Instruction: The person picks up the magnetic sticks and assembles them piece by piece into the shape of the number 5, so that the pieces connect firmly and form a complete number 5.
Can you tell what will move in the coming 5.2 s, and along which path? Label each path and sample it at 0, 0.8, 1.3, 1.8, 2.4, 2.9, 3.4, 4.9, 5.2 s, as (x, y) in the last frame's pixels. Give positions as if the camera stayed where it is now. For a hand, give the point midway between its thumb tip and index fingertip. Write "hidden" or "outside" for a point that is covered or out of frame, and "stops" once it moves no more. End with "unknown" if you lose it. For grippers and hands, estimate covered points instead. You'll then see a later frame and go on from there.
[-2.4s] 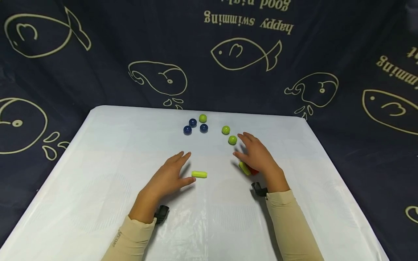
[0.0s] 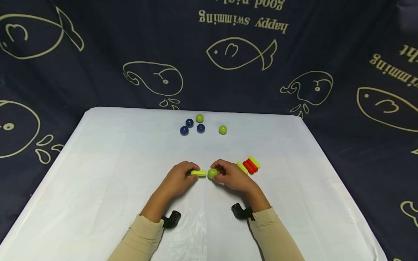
blue magnetic ball: (184, 130) (184, 130) (184, 130) (184, 130) (185, 133) (188, 148) (186, 169) stops
left hand: (199, 175) (192, 168) (181, 137) (186, 129) (185, 132) (190, 147) (187, 168) stops

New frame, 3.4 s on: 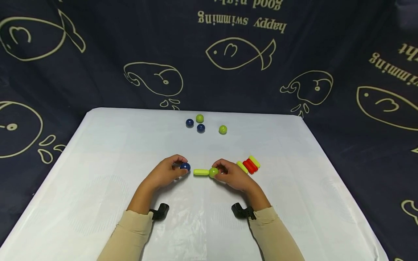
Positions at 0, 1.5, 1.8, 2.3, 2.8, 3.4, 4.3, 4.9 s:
yellow-green magnetic stick: (242, 167) (242, 167) (242, 167) (242, 167) (240, 166) (238, 171) (228, 174) (203, 179)
right hand: (214, 173) (214, 170) (216, 168) (238, 167) (241, 170) (238, 172) (230, 172) (205, 176)

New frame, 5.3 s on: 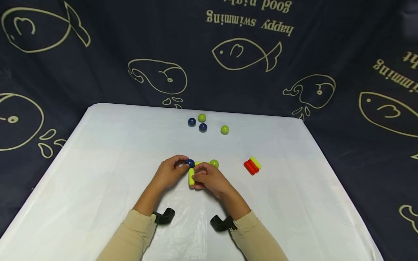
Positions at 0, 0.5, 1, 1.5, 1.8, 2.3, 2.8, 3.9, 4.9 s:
green magnetic ball: (225, 130) (225, 130) (225, 130) (225, 130) (225, 130) (225, 130) (223, 129) (224, 133) (204, 173)
right hand: (193, 174) (191, 175) (191, 174) (201, 166) (216, 149) (228, 132) (226, 126) (224, 133) (204, 175)

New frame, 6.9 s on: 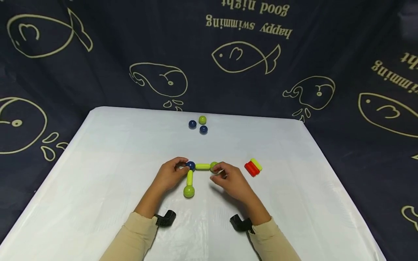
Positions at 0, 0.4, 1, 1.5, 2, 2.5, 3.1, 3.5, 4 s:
red magnetic stick: (250, 170) (250, 170) (249, 168) (249, 169) (246, 172) (242, 175) (238, 175) (228, 179) (211, 188)
left hand: (188, 165) (186, 172) (189, 194) stops
right hand: (213, 176) (252, 165) (252, 170) (250, 172) (247, 175) (243, 177) (238, 178) (228, 180) (211, 189)

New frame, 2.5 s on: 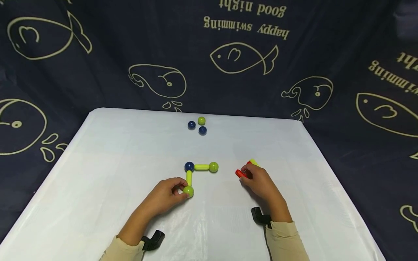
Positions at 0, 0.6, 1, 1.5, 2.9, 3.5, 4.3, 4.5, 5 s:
red magnetic stick: (241, 175) (236, 175) (227, 179) (210, 189) (201, 192) stops
right hand: (242, 177) (237, 178) (227, 180) (210, 189) (205, 187) (208, 141) (203, 128) stops

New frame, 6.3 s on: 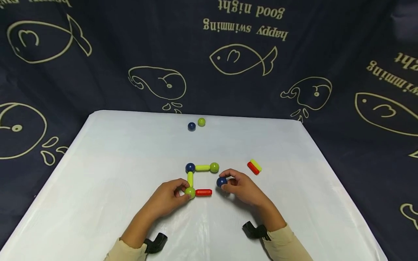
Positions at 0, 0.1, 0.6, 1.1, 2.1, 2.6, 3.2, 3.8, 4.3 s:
blue magnetic ball: (221, 182) (218, 188) (218, 191) stops
red magnetic stick: (253, 168) (253, 168) (253, 168) (253, 168) (252, 167) (252, 169) (250, 172) (248, 174) (242, 175)
right hand: (221, 184) (219, 189) (217, 193) (217, 193) (253, 171) (254, 171) (251, 175) (249, 175) (242, 177)

